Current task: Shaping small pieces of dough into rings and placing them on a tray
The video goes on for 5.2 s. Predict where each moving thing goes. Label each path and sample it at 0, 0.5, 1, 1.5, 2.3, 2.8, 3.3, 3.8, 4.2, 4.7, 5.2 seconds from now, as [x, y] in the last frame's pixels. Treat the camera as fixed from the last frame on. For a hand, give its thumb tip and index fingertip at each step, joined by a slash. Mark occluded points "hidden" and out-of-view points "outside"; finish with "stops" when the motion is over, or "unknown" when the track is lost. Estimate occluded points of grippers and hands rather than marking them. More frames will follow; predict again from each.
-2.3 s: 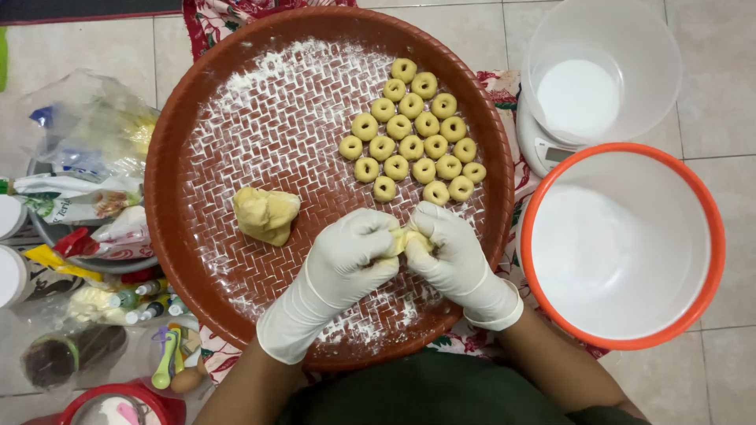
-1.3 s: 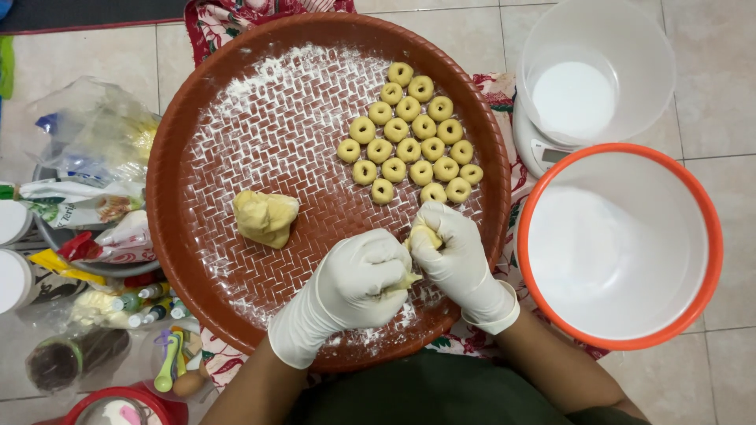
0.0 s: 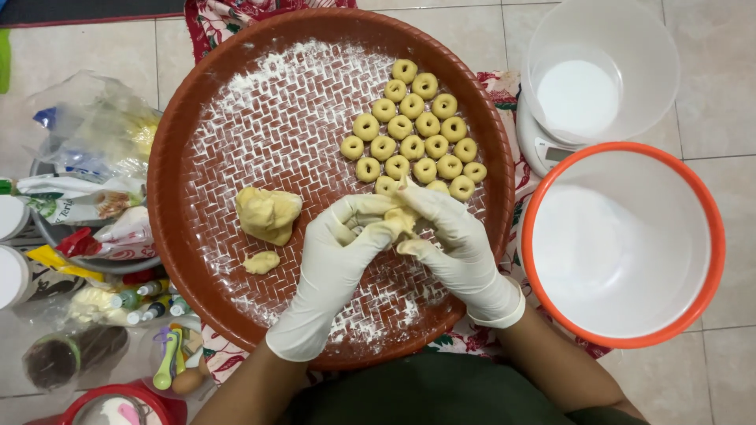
yellow dough ball: [399, 221] [400, 225] [418, 216] [444, 208] [417, 211] [404, 218] [417, 226] [473, 201] [428, 215] [434, 203] [466, 233]
small yellow dough scrap: [261, 262] [261, 262] [261, 262] [266, 255] hidden hidden hidden [422, 300] [389, 286] [348, 268] [308, 250]
left hand: [397, 217]/[391, 196] [405, 213]/[397, 206] [405, 222]/[399, 208] [288, 271]/[287, 255] [415, 229]/[414, 198] [405, 222]/[406, 205] [414, 244]/[411, 239] [417, 313]/[406, 313] [360, 237]/[357, 209] [382, 203]/[397, 184] [383, 200]/[398, 193]
right hand: [394, 246]/[402, 186] [397, 233]/[407, 196] [407, 221]/[415, 194] [439, 202]/[427, 204] [447, 226]/[420, 185] [403, 223]/[409, 202] [424, 204]/[423, 216] [460, 188]/[456, 189] [428, 210]/[418, 221] [430, 204]/[426, 201] [476, 220]/[445, 259]

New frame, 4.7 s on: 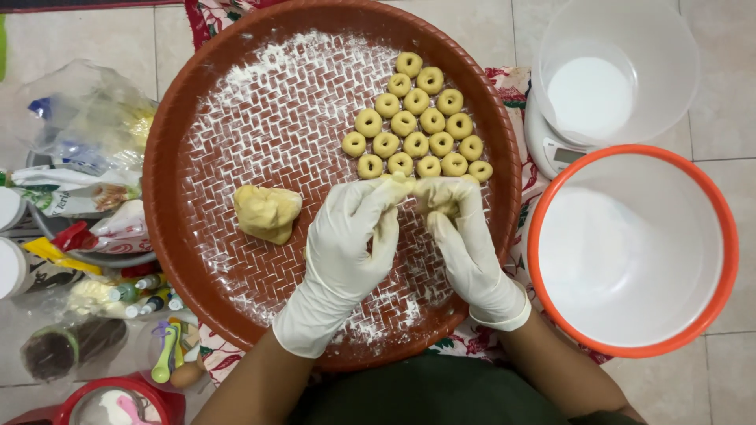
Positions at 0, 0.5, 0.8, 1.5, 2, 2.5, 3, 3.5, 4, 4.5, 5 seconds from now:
yellow dough ball: [441, 208] [472, 238] [451, 208] [442, 214] [425, 218] [418, 220] [402, 228] [440, 237] [439, 201] [419, 216] [404, 212]
small yellow dough scrap: [355, 274] [312, 255] stops
left hand: [387, 207]/[403, 188] [388, 204]/[404, 197] [385, 205]/[403, 200] [387, 201]/[404, 194] [417, 224]/[395, 225] [414, 226]/[396, 236] [395, 224]/[392, 242] [353, 197]/[363, 213] [348, 219]/[338, 250] [417, 229]/[406, 235] [400, 223]/[397, 236]
right hand: [436, 209]/[432, 205] [484, 226]/[451, 264] [444, 209]/[438, 190] [438, 211]/[421, 212] [420, 215]/[413, 193] [407, 226]/[413, 197] [410, 232]/[430, 201] [432, 237]/[436, 232] [437, 210]/[452, 195] [429, 219]/[455, 190] [416, 229]/[438, 195]

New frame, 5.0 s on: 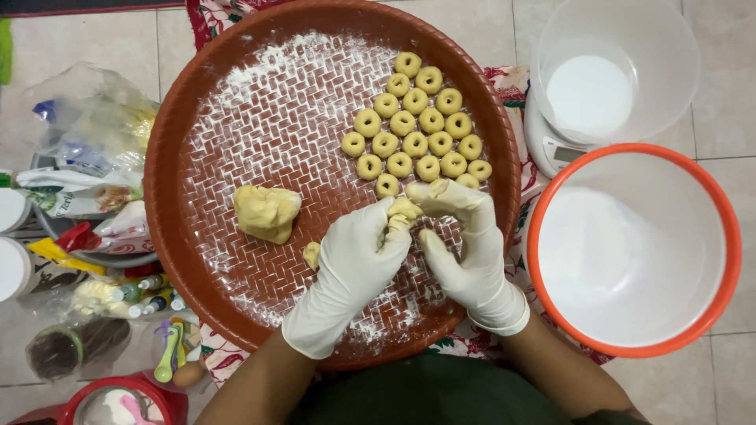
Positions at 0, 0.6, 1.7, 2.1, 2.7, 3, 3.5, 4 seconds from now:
yellow dough ball: [403, 211] [422, 221] [420, 207] [415, 214] [419, 217] [429, 214] [427, 219] [433, 209]
left hand: [398, 222]/[396, 235] [418, 228]/[407, 246] [357, 241]/[356, 213] [410, 232]/[397, 224] [421, 228]/[398, 248] [423, 235]/[403, 235] [426, 231]/[408, 245] [438, 236]/[425, 195]
right hand: [414, 227]/[436, 193] [417, 226]/[446, 202] [420, 212]/[442, 191] [415, 218]/[449, 191] [428, 225]/[462, 187] [437, 212]/[478, 187] [435, 215]/[482, 184] [447, 205]/[491, 174]

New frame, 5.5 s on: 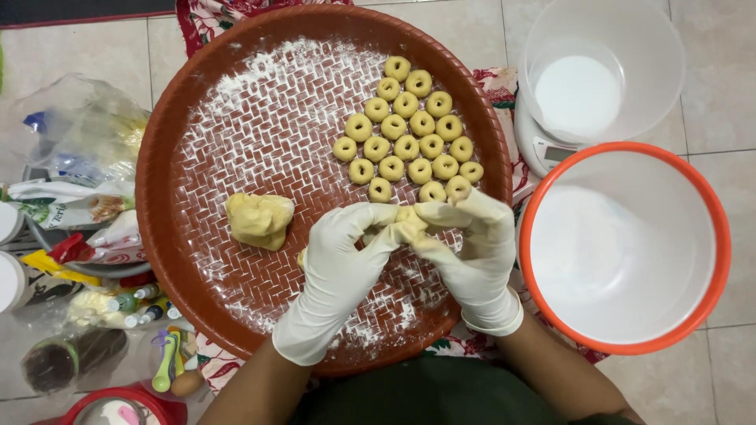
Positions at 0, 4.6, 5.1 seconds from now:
yellow dough ball: [409, 222] [430, 192] [429, 194]
right hand: [414, 238]/[457, 195] [432, 205]/[490, 166] [438, 203]/[492, 167]

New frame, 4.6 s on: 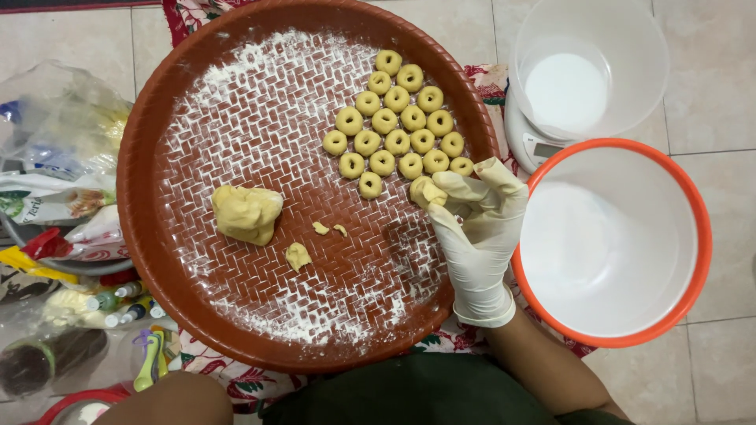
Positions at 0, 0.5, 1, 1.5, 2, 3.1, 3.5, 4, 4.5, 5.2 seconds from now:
yellow dough ball: [425, 192] [425, 194] [422, 199] [415, 209] [417, 207] [418, 210] [407, 199] [404, 197] [364, 175] [406, 192]
right hand: [427, 205]/[485, 166] [433, 203]/[487, 167] [428, 206]/[474, 173] [428, 207]/[472, 181] [409, 225]/[459, 186] [406, 222]/[460, 184] [420, 224]/[471, 198] [413, 226]/[461, 193] [384, 309]/[389, 296] [402, 217]/[411, 206]

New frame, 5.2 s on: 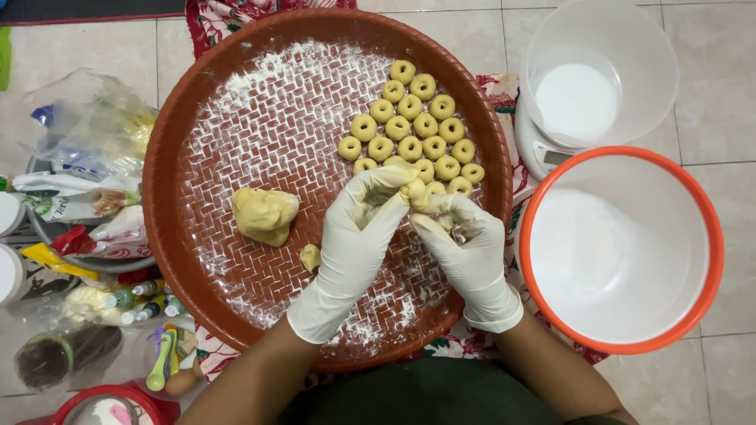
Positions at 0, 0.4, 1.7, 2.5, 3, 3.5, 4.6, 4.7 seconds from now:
yellow dough ball: [415, 194] [421, 198] [385, 180] [390, 181] [395, 189] [433, 212] [425, 213] [429, 207]
left hand: [415, 190]/[410, 174] [419, 195]/[414, 179] [376, 173]/[370, 165] [378, 176]/[377, 159] [397, 184]/[388, 167] [429, 208]/[428, 185] [434, 209]/[420, 179] [437, 204]/[425, 174]
right hand: [410, 218]/[419, 207] [419, 220]/[428, 222] [465, 228]/[464, 250] [446, 261]/[445, 266] [423, 256]/[430, 245] [422, 227]/[480, 192] [427, 223]/[474, 191] [426, 219]/[487, 184]

